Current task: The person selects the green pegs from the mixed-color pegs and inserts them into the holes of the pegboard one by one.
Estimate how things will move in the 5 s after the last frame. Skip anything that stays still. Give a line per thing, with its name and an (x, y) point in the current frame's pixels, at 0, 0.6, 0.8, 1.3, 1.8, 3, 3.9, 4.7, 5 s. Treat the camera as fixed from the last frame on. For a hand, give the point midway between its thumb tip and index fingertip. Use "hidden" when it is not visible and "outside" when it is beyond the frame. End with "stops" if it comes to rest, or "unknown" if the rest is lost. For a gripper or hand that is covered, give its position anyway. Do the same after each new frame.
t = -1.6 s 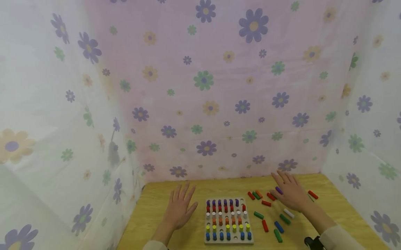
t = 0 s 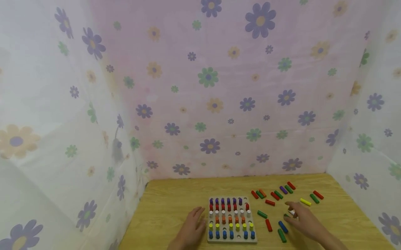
green cylindrical peg: (282, 235) (282, 235) (282, 235) (282, 235) (276, 234) (275, 230) (260, 211) (240, 198) (233, 195)
right hand: (279, 210) (277, 223) (276, 227) (274, 231) (271, 234) (268, 231) (254, 211) (235, 197) (229, 193)

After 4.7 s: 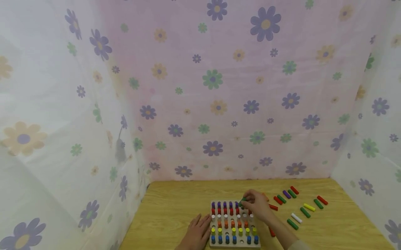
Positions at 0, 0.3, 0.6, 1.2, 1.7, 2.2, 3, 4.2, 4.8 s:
green cylindrical peg: (242, 201) (236, 198) (229, 196) (221, 194) (218, 197) (216, 200) (215, 202) stops
right hand: (238, 201) (232, 196) (225, 195) (216, 192) (213, 195) (212, 197) (211, 199) (208, 199) (213, 197)

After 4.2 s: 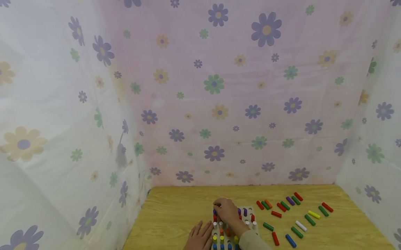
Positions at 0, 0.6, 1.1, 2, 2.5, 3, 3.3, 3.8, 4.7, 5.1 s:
green cylindrical peg: (268, 226) (268, 226) (268, 226) (268, 226) (268, 226) (268, 226) (266, 225) (267, 224) (257, 213) (251, 212)
right hand: (209, 205) (214, 203) (227, 205) (257, 214) (260, 221) (260, 223) (260, 224) (260, 221) (252, 211) (246, 209)

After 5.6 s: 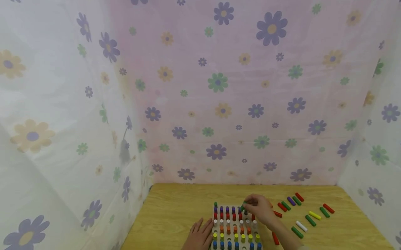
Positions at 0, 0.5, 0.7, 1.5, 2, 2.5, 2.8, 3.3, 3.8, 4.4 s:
green cylindrical peg: (243, 207) (237, 204) (234, 203) (226, 201) (224, 201) (223, 202) stops
right hand: (239, 204) (233, 201) (230, 201) (222, 198) (220, 198) (219, 200) (218, 202) (217, 204) (215, 205) (218, 197)

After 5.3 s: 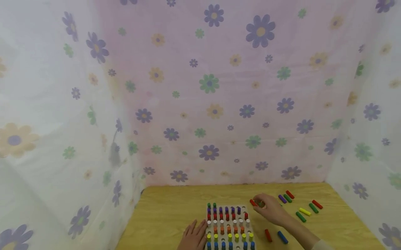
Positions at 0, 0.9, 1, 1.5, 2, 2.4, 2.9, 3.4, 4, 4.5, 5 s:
green cylindrical peg: (288, 229) (288, 229) (288, 229) (288, 229) (286, 228) (287, 228) (288, 227) (285, 221) (271, 216) (258, 213) (250, 210)
right hand: (247, 205) (279, 222) (279, 222) (281, 227) (280, 227) (280, 228) (281, 226) (277, 220) (263, 214) (253, 211) (244, 208)

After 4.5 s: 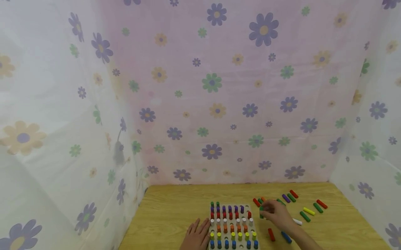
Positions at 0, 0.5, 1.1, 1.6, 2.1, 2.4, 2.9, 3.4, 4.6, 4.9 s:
green cylindrical peg: (261, 212) (253, 208) (244, 205) (237, 202) (232, 199) (230, 198) (227, 200) (226, 201) stops
right hand: (256, 210) (247, 207) (239, 203) (232, 201) (228, 197) (226, 196) (222, 198) (221, 200) (219, 204) (218, 204)

